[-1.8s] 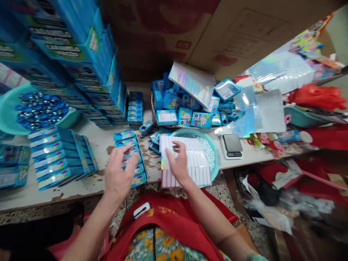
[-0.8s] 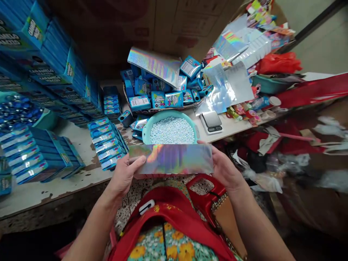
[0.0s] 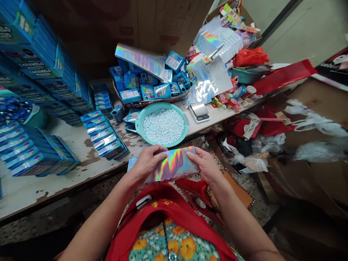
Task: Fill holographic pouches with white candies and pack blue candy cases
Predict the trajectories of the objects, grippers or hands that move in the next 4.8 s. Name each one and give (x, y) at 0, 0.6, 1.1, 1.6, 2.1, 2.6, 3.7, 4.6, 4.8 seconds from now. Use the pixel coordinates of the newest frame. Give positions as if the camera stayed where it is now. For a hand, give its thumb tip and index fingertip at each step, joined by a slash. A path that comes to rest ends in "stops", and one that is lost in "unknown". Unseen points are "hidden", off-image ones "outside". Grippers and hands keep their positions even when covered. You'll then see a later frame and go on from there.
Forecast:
holographic sticker sheet with white backing: (166, 165) (198, 154) (203, 171) (205, 177) (173, 165) (162, 133) stops
left hand: (168, 154)/(169, 153) (194, 150)/(189, 150) (204, 157)/(201, 161) (203, 161)/(206, 150) (170, 130)/(166, 135) (170, 109)/(169, 112) (167, 109)/(168, 113) (170, 109)/(170, 113) (170, 109)/(171, 113)
right hand: (188, 152)/(185, 150) (198, 166)/(204, 158) (215, 180)/(213, 174) (216, 182)/(211, 180) (195, 137)/(195, 138) (174, 108)/(172, 111) (171, 117)/(171, 113) (174, 116)/(173, 110) (174, 117)/(173, 111)

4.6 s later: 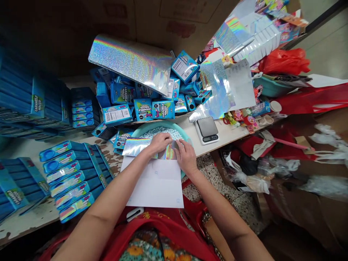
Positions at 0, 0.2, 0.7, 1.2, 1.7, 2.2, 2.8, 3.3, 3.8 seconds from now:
holographic sticker sheet with white backing: (153, 173) (154, 173) (154, 173) (154, 173) (154, 172) (156, 174) (152, 180) (152, 182) (155, 181)
right hand: (176, 149)/(176, 140) (176, 150)/(176, 141) (178, 149)/(179, 139) (179, 148)/(177, 141) (180, 151)/(180, 143) (183, 142)/(182, 146) (176, 147)/(176, 140) (176, 154)/(173, 146) (181, 155)/(182, 148)

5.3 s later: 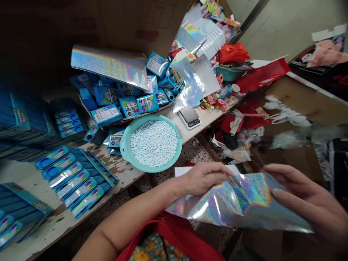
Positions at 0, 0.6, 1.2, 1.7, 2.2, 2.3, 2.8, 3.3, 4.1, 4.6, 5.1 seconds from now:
holographic sticker sheet with white backing: (239, 199) (153, 183) (153, 168) (163, 165) (160, 161) (158, 162) (159, 168) (162, 159) (150, 152) (150, 154) (148, 160)
left hand: (231, 178)/(236, 181) (176, 169)/(175, 165) (171, 159)/(171, 156) (165, 151)/(164, 161) (162, 153)/(159, 160) (161, 152)/(159, 160) (145, 170)/(142, 181) (120, 184)/(123, 193) (140, 135)/(142, 138) (152, 129)/(154, 133) (148, 132)/(150, 135)
right hand: (266, 187)/(261, 169) (179, 165)/(179, 158) (174, 157)/(175, 156) (177, 146)/(179, 148) (172, 141)/(172, 141) (167, 148)/(166, 145) (166, 149)/(169, 152) (163, 142)/(168, 144) (156, 128)/(158, 128) (158, 130)/(154, 128) (160, 129)/(162, 130)

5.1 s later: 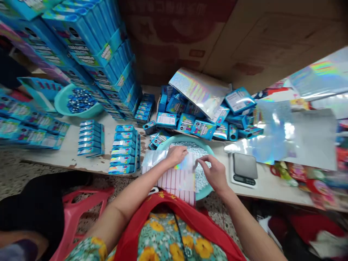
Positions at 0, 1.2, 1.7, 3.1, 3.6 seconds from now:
holographic sticker sheet with white backing: (171, 176) (168, 167) (168, 167) (172, 171) (172, 169)
left hand: (187, 152)/(187, 155) (113, 135)/(115, 135) (136, 132)/(138, 130) (187, 152)/(187, 156) (177, 146)/(179, 149)
right hand: (200, 160)/(201, 161) (124, 134)/(128, 131) (170, 138)/(169, 132) (192, 165)/(193, 166) (179, 146)/(185, 150)

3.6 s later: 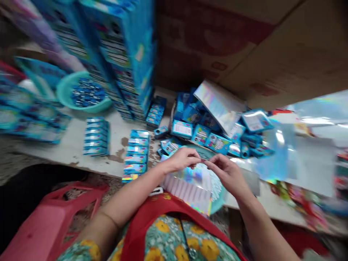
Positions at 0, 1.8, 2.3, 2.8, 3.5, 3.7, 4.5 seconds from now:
holographic sticker sheet with white backing: (188, 186) (188, 186) (188, 186) (188, 186) (185, 179) (185, 178) (182, 179)
display tray of blue candy cases: (136, 156) (140, 161) (79, 136) (83, 134) stops
left hand: (201, 161)/(200, 164) (114, 144)/(126, 139) (61, 125)/(79, 128) (101, 144)/(108, 139) (197, 162)/(197, 166) (196, 162)/(196, 166) (182, 159)/(180, 162)

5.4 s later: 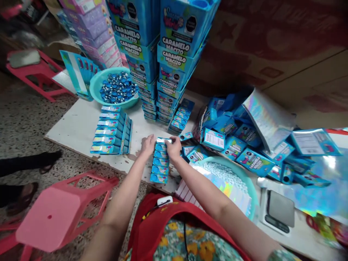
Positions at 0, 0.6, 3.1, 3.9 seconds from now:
left hand: (157, 138)/(156, 136) (233, 185)/(229, 182) unknown
right hand: (167, 138)/(170, 135) (254, 192)/(251, 182) (167, 144)/(170, 141) (221, 188)/(222, 177)

